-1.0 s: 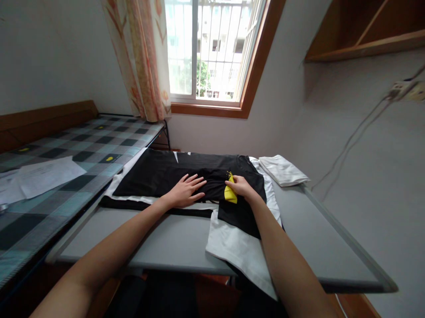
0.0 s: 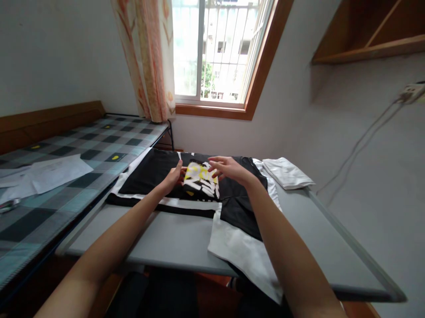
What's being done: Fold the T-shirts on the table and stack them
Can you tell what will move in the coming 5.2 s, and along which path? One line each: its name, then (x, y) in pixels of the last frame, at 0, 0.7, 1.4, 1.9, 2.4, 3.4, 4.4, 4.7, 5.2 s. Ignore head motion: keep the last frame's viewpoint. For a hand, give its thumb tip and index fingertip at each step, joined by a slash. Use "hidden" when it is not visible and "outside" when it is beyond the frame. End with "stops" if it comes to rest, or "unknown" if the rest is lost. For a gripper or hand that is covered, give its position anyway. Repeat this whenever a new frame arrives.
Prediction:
black T-shirt with yellow and white print: (201, 180) (199, 182) (202, 181) (210, 143) (205, 174) stops
left hand: (188, 163)/(192, 172) (188, 179)/(184, 170) (192, 181)/(192, 170) (200, 152)/(206, 137) (195, 186)/(203, 180) (195, 185)/(198, 183) (196, 187)/(197, 186) (197, 188)/(202, 184) (195, 185)/(202, 181)
right hand: (210, 164)/(208, 164) (210, 180)/(208, 173) (218, 174)/(216, 167) (231, 169)/(230, 163) (216, 189)/(214, 177) (216, 183)/(211, 178) (214, 187)/(214, 186) (215, 191)/(212, 185) (216, 186)/(213, 179)

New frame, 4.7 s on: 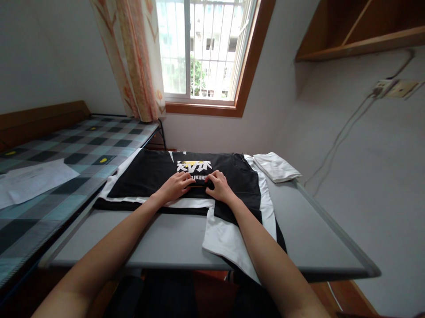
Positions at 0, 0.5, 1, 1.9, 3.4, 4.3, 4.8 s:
black T-shirt with yellow and white print: (195, 171) (195, 170) (188, 172) (183, 173) (198, 178) stops
left hand: (189, 187)/(195, 183) (188, 184)/(195, 180) (170, 173)/(176, 170) (170, 166)/(167, 162) (195, 186)/(195, 173) (193, 184)/(194, 173) (193, 184)/(195, 174)
right hand: (208, 188)/(205, 183) (209, 183)/(205, 177) (189, 192)/(185, 184) (197, 189)/(192, 186) (200, 184)/(203, 173) (200, 185)/(203, 173) unknown

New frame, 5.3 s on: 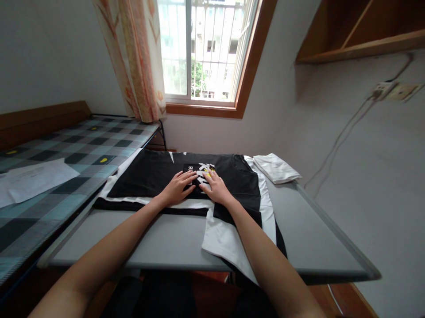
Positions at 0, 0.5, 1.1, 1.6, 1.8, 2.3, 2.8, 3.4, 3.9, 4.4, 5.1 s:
black T-shirt with yellow and white print: (199, 178) (199, 177) (199, 178) (199, 177) (199, 177) (196, 175) (188, 160) (194, 174) (194, 177) (256, 165) (279, 161)
left hand: (195, 187)/(200, 177) (196, 188)/(200, 180) (188, 178)/(187, 173) (191, 177)/(192, 170) (191, 176)/(192, 168) (187, 179)/(187, 166) (182, 179)/(196, 177) (193, 183)/(198, 181) (185, 173)/(187, 163) (184, 180)/(183, 175) (184, 180)/(183, 175)

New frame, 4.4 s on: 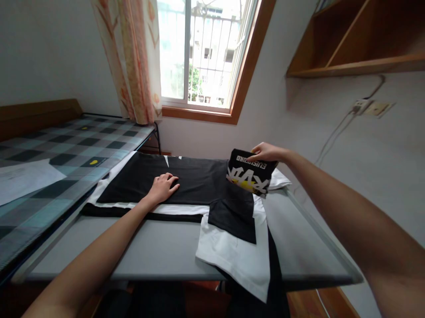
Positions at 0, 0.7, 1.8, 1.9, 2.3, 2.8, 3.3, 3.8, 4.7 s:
black T-shirt with yellow and white print: (250, 172) (271, 168) stops
left hand: (179, 185)/(178, 180) (179, 185)/(178, 180) (179, 186)/(179, 180) (181, 187)/(181, 181) (184, 189)/(185, 182) (208, 209)/(212, 205) (222, 222)/(226, 210) (221, 227)/(222, 222) (219, 194)/(216, 197)
right hand: (246, 160)/(250, 161) (261, 170)/(259, 171) (227, 186)/(229, 179) (231, 184)/(233, 178) (248, 181)/(246, 181) (240, 186)/(241, 189) (240, 186)/(241, 189) (240, 186)/(241, 189) (242, 183)/(242, 184)

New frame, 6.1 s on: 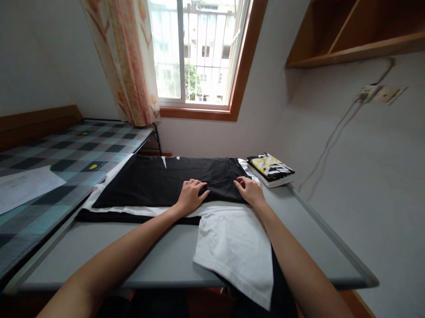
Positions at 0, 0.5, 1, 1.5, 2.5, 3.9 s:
left hand: (209, 191)/(208, 186) (208, 193)/(208, 187) (208, 194)/(208, 187) (207, 193)/(207, 187) (211, 198)/(214, 190) (211, 198)/(210, 198)
right hand: (234, 183)/(236, 182) (238, 185)/(237, 186) (239, 185)/(238, 186) (239, 185)/(239, 187) (237, 183)/(241, 191) (242, 183)/(242, 185)

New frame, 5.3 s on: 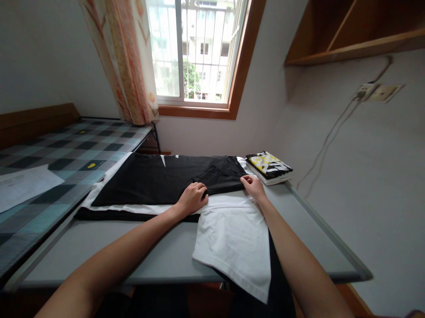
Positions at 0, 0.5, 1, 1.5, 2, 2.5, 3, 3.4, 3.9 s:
right hand: (241, 178)/(240, 180) (241, 185)/(238, 183) (243, 185)/(240, 184) (243, 184)/(242, 185) (218, 188)/(214, 181) (214, 193)/(214, 182) (235, 178)/(232, 174) (242, 184)/(239, 178) (242, 180)/(245, 185)

